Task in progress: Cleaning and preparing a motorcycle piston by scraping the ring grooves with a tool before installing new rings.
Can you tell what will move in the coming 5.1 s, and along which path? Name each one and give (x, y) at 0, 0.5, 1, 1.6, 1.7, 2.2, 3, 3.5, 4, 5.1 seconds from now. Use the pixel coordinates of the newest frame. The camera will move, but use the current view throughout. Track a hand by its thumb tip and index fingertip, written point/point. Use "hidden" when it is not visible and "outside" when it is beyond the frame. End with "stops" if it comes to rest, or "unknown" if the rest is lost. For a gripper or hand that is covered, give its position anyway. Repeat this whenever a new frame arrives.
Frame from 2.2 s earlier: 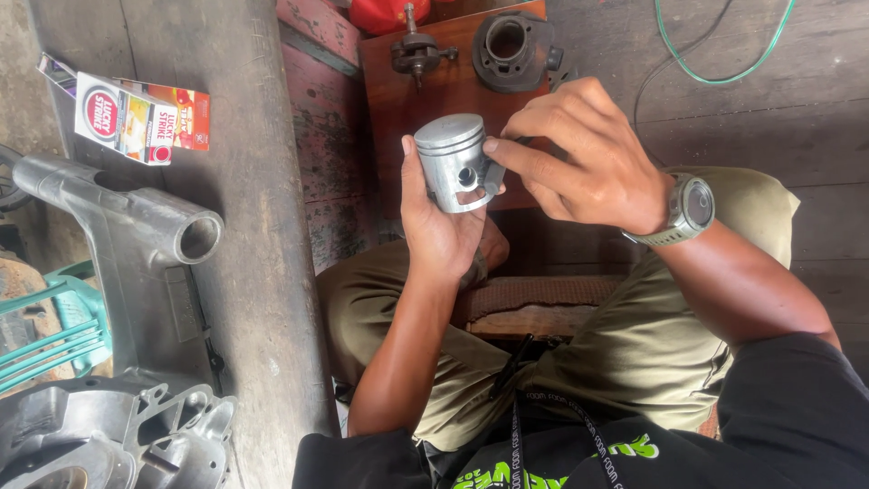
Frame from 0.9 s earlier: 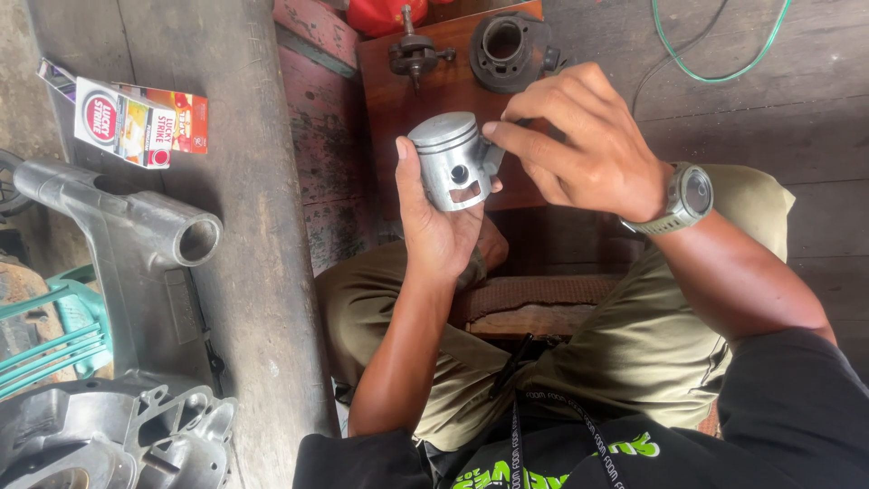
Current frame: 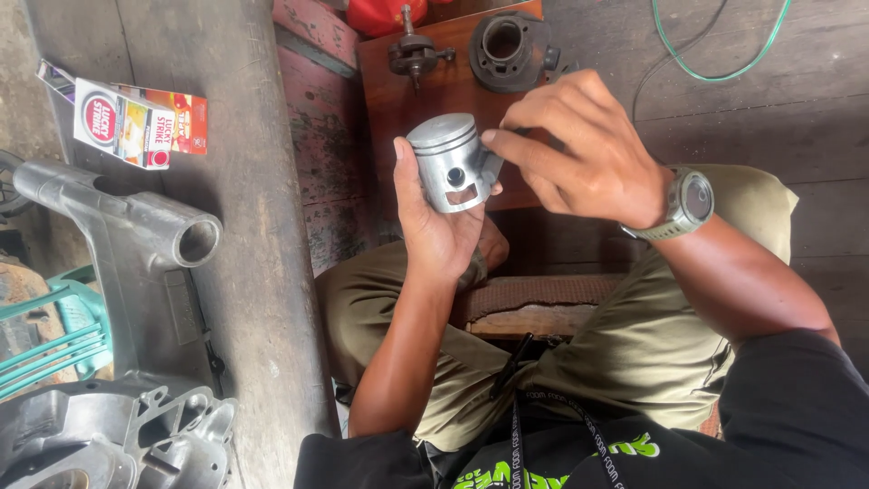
small folded piece of grey sandpaper: (490, 166) (485, 180) (487, 163) (484, 183) (486, 177) (489, 161) (486, 165) (481, 183) stops
right hand: (521, 138)/(493, 136) (516, 151)/(485, 150) (518, 137)/(485, 137) (516, 153)/(483, 154) (516, 145)/(485, 147) (522, 134)/(490, 134) (516, 140)/(488, 138) (514, 155)/(482, 153) stops

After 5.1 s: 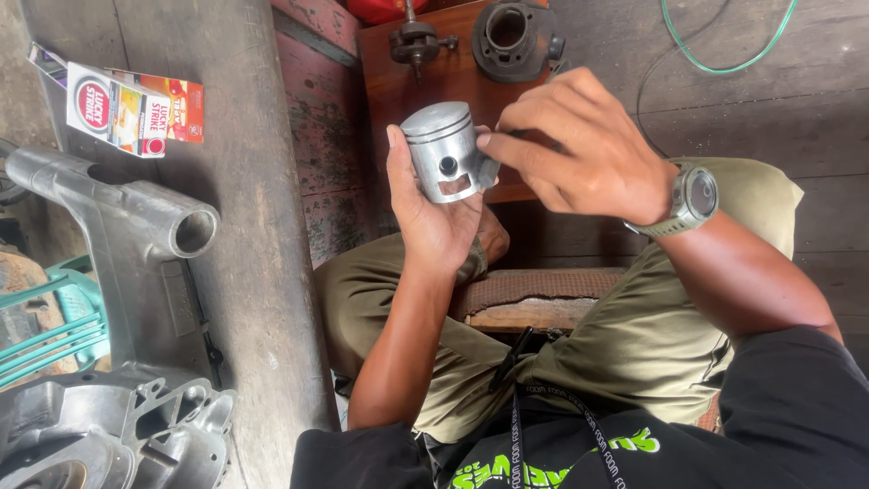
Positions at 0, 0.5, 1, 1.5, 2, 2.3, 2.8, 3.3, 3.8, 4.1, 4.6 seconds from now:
right hand: (514, 140)/(484, 140) (526, 125)/(490, 125) (516, 154)/(484, 149) (514, 145)/(483, 141) (519, 132)/(488, 129) (517, 129)/(487, 129) (512, 141)/(486, 139) (514, 153)/(481, 151) (522, 125)/(488, 126) (509, 154)/(479, 147) (521, 124)/(488, 125)

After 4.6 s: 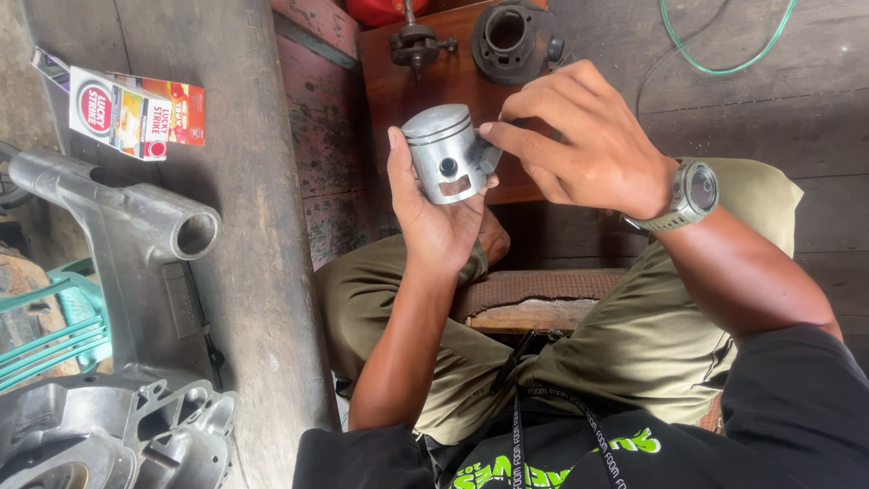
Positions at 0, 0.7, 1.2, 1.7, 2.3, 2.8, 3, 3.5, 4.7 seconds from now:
small folded piece of grey sandpaper: (486, 155) (483, 155) (481, 175) (483, 169) (482, 174) (485, 164) (480, 174) (479, 179) (486, 151)
right hand: (520, 126)/(487, 127) (517, 127)/(484, 128) (510, 151)/(481, 144) (506, 145)/(482, 141) (512, 146)/(481, 142) (514, 136)/(482, 135) (507, 148)/(480, 143) (509, 152)/(481, 149) (528, 120)/(490, 125)

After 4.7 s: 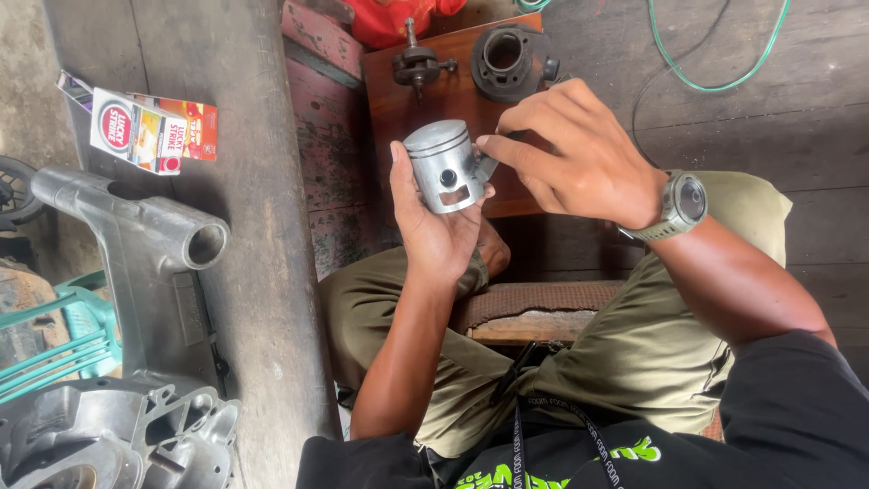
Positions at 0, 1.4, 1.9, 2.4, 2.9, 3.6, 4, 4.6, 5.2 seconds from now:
small folded piece of grey sandpaper: (483, 166) (484, 159) (475, 184) (476, 182) (483, 165) (483, 161) (482, 164) (475, 182) (474, 186)
right hand: (523, 136)/(487, 141) (527, 133)/(490, 137) (502, 163)/(477, 158) (505, 157)/(477, 157) (520, 141)/(487, 141) (523, 137)/(487, 139) (519, 141)/(487, 139) (506, 156)/(477, 155) (507, 163)/(478, 160)

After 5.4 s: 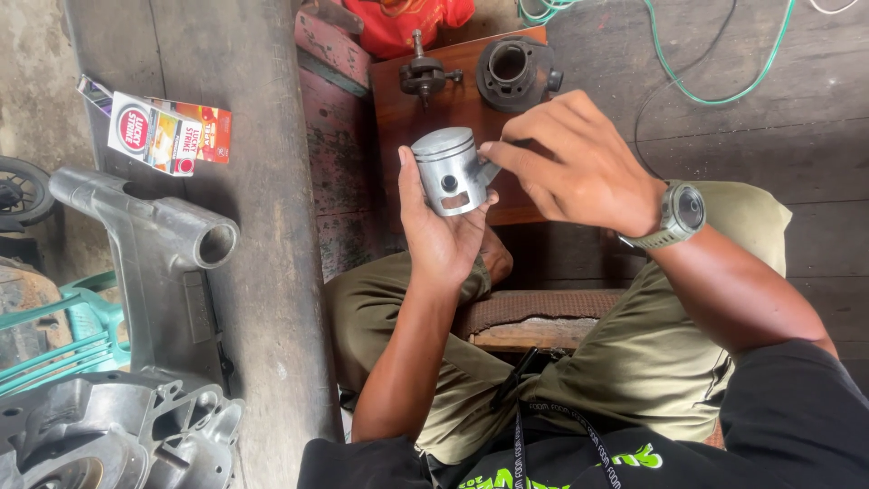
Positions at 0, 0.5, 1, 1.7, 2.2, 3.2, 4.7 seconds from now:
small folded piece of grey sandpaper: (486, 170) (485, 174) (478, 194) (480, 190) (482, 184) (482, 183) (496, 171)
right hand: (521, 151)/(491, 149) (520, 155)/(490, 151) (508, 171)/(483, 168) (510, 166)/(485, 163) (518, 158)/(485, 160) (517, 163)/(486, 160) (539, 150)/(504, 148)

